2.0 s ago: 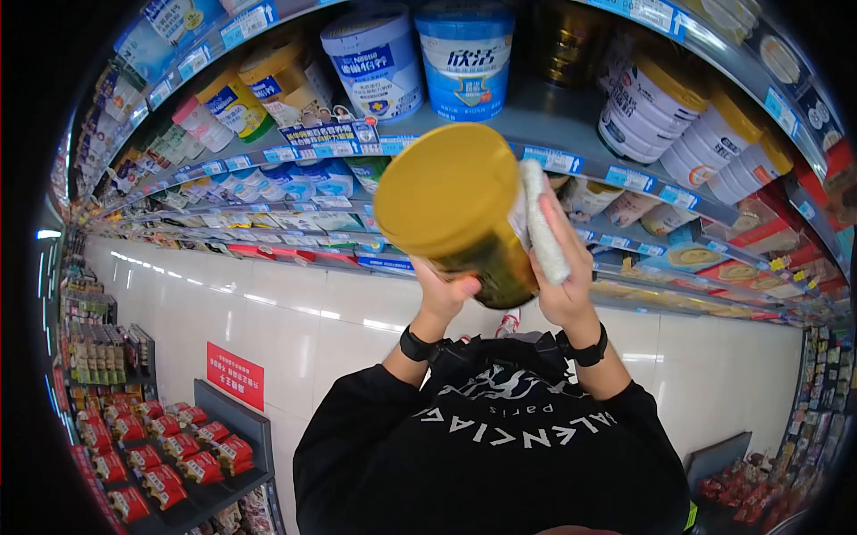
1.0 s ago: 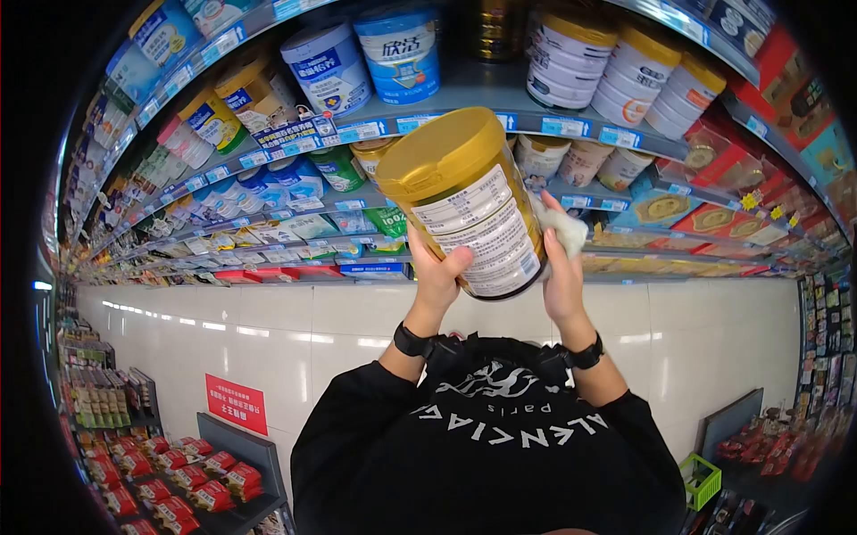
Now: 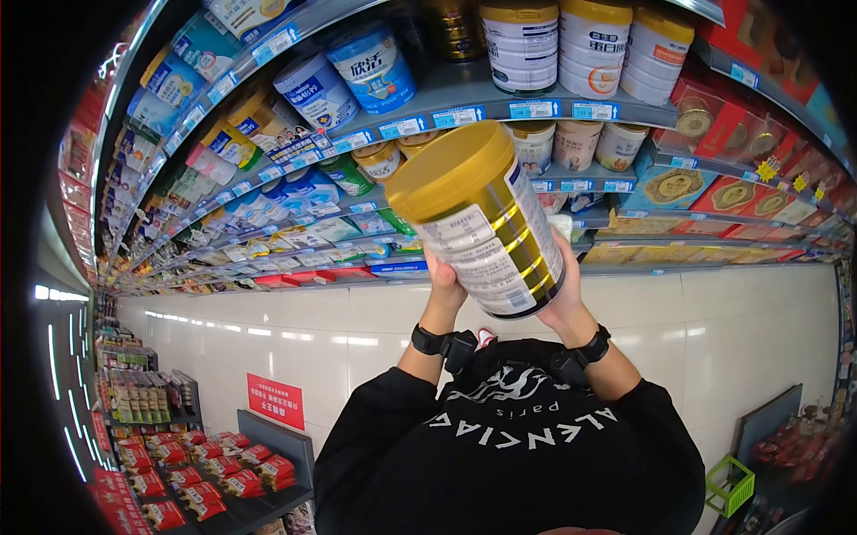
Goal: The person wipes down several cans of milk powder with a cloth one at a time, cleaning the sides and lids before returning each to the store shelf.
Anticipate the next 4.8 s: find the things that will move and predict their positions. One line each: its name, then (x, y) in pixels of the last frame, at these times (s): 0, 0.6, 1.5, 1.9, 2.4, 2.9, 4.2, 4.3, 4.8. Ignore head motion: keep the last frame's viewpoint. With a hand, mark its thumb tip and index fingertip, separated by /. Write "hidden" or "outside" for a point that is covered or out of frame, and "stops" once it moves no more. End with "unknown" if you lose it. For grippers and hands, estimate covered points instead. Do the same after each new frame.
gold milk powder can: (479, 221) (500, 254) (523, 260) (498, 253) (535, 272) (516, 258) (491, 228) (496, 228) (504, 201)
white cleaning cloth: (561, 227) (572, 231) (585, 249) (589, 257) (614, 253) hidden (568, 236) (563, 235) (569, 231)
left hand: (438, 267)/(439, 211) (511, 309)/(468, 237) (525, 334)/(465, 246) (515, 306)/(473, 251) (547, 336)/(505, 255) (507, 328)/(483, 244) (494, 283)/(468, 210) (495, 281)/(467, 203) (462, 247)/(439, 192)
right hand: (556, 231)/(519, 224) (562, 223)/(546, 195) (580, 264)/(544, 256) (585, 263)/(572, 230) (598, 251)/(581, 208) (571, 255)/(536, 254) (553, 229)/(539, 208) (547, 232)/(528, 226) (555, 223)/(522, 212)

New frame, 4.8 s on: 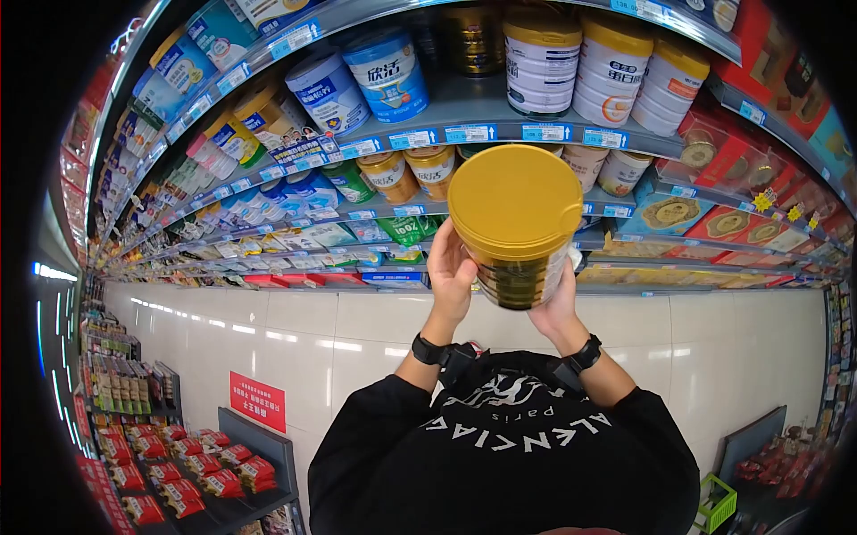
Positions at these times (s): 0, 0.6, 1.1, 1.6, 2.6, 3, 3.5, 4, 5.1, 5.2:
gold milk powder can: (516, 225) (507, 264) (449, 201) (465, 103) (468, 64) stops
bright blue milk powder can: (386, 75) (386, 75) (386, 75) (386, 75) (386, 75) (386, 75) (386, 75) (383, 72) (339, 159) (345, 183)
white cleaning cloth: (574, 257) (558, 215) (510, 234) (505, 173) (476, 139) (484, 133) (479, 150) (398, 120) (439, 168) (451, 184)
left hand: (478, 270)/(451, 210) (486, 328)/(469, 241) (442, 253)/(411, 184) (461, 147)/(402, 92) (482, 69)/(420, 43) (484, 64)/(423, 40) (432, 102)/(419, 86) (376, 92)/(351, 83) (321, 186)/(339, 153) (329, 216)/(345, 178)
right hand: (562, 249)/(530, 236) (540, 215)/(516, 207) (492, 230)/(499, 204) (490, 162)/(500, 147) (476, 123)/(501, 85) (482, 113)/(497, 81) (479, 135)/(481, 111) (397, 97)/(414, 66) (432, 164)/(487, 142) (455, 191)/(482, 172)

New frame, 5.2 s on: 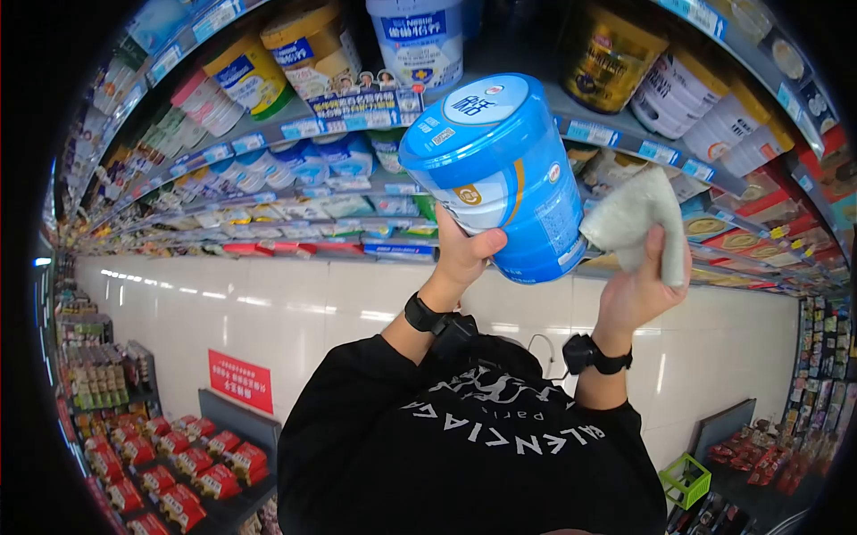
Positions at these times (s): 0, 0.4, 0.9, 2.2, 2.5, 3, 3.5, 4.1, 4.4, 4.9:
bright blue milk powder can: (495, 178) (460, 254) (410, 305) (434, 349) (418, 365) (435, 365) (404, 385) (393, 364) (416, 360) (410, 398)
white cleaning cloth: (637, 218) (518, 337) (462, 389) (407, 419) (474, 381) (522, 362) (431, 428) (484, 355) (507, 362) (455, 402)
left hand: (496, 234)/(478, 164) (472, 329)/(447, 243) (414, 368)/(408, 282) (428, 393)/(407, 310) (404, 396)/(400, 317) (381, 411)/(402, 311) (375, 422)/(391, 334) (327, 385)/(372, 334) (355, 383)/(349, 308) (380, 429)/(394, 338)
right hand: (647, 232)/(675, 219) (513, 360)/(507, 344) (459, 410)/(443, 401) (412, 433)/(386, 413) (474, 395)/(475, 359) (505, 365)/(479, 340) (424, 441)/(408, 439) (473, 372)/(447, 349) (495, 380)/(489, 336) (448, 421)/(450, 387)

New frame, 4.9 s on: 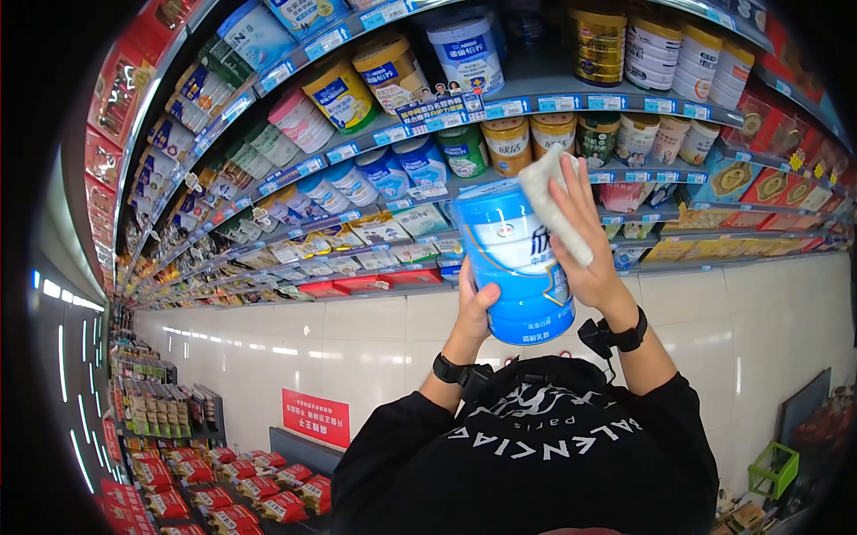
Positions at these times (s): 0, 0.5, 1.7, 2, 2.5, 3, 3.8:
bright blue milk powder can: (516, 261) (480, 243) (501, 222) (554, 248) (545, 239) (568, 211) (576, 106)
white cleaning cloth: (552, 203) (562, 252) (562, 275) (620, 202) (581, 214) (634, 208) hidden
left hand: (493, 287)/(495, 237) (437, 292)/(463, 234) (536, 293)/(480, 227) (556, 308)/(498, 227) (558, 292)/(504, 221) (591, 263)/(527, 201) (578, 139)/(523, 83)
right hand: (550, 235)/(545, 183) (552, 252)/(518, 247) (578, 247)/(550, 235) (630, 226)/(615, 199) (590, 238)/(576, 205) (641, 218)/(635, 197) (577, 162)/(587, 132)

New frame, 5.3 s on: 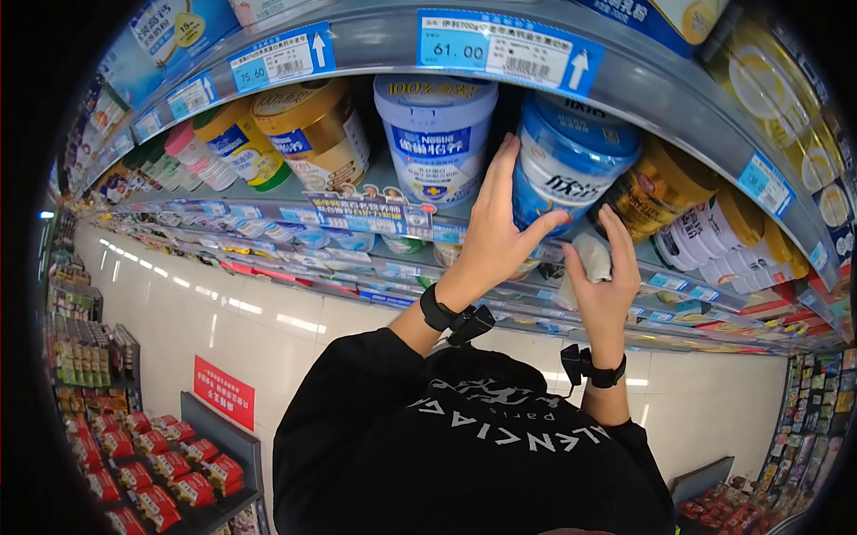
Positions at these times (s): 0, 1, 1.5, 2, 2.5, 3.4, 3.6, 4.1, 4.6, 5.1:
pale blue Nestle milk powder tub: (434, 139) (434, 139) (434, 139) (434, 139) (439, 132) (466, 216) (435, 273) (363, 297) (333, 324) (390, 417)
white cleaning cloth: (585, 267) (485, 362) (391, 329) (394, 316) (434, 201) (448, 343) (470, 407) (472, 368) (383, 413) (432, 470)
left hand: (564, 218)/(514, 139) (472, 363)/(478, 340) (381, 330)/(395, 322) (379, 308)/(366, 269) (387, 172)/(367, 127) (400, 311)/(342, 200) (379, 331)/(306, 235) (324, 375)/(340, 294) (284, 406)/(297, 324) (314, 475)/(349, 419)
right hand: (576, 246)/(606, 213) (489, 367)/(523, 330) (388, 347)/(406, 324) (406, 319)/(421, 297) (456, 189)/(481, 145) (467, 325)/(488, 258) (469, 367)/(485, 304) (457, 379)/(495, 367) (375, 425)/(379, 387) (451, 465)/(416, 454)

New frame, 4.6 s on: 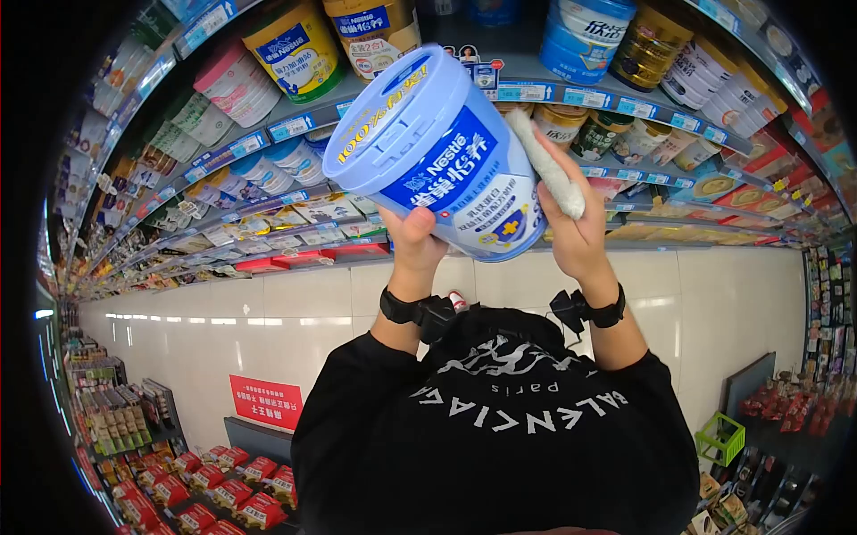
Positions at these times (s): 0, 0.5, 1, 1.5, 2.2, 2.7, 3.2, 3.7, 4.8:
pale blue Nestle milk powder tub: (439, 155) (513, 248) (539, 278) (527, 263) (568, 272) (543, 277) (552, 274) (549, 264) (562, 280)
white cleaning cloth: (546, 165) (601, 236) (639, 297) (627, 348) (657, 303) (640, 337) (627, 291) (627, 284) hidden
left hand: (418, 214)/(406, 151) (457, 324)/(482, 240) (572, 350)/(524, 269) (567, 343)/(512, 266) (561, 335)/(546, 266) (571, 349)/(538, 266) (558, 357)/(535, 260) (588, 325)/(540, 258) (565, 376)/(532, 264)
right hand: (539, 186)/(537, 136) (596, 269)/(562, 260) (635, 312)/(634, 261) (615, 352)/(636, 323) (654, 310)/(647, 272) (624, 345)/(653, 307) (618, 295)/(592, 287) (624, 288)/(612, 256) (612, 297)/(585, 287)

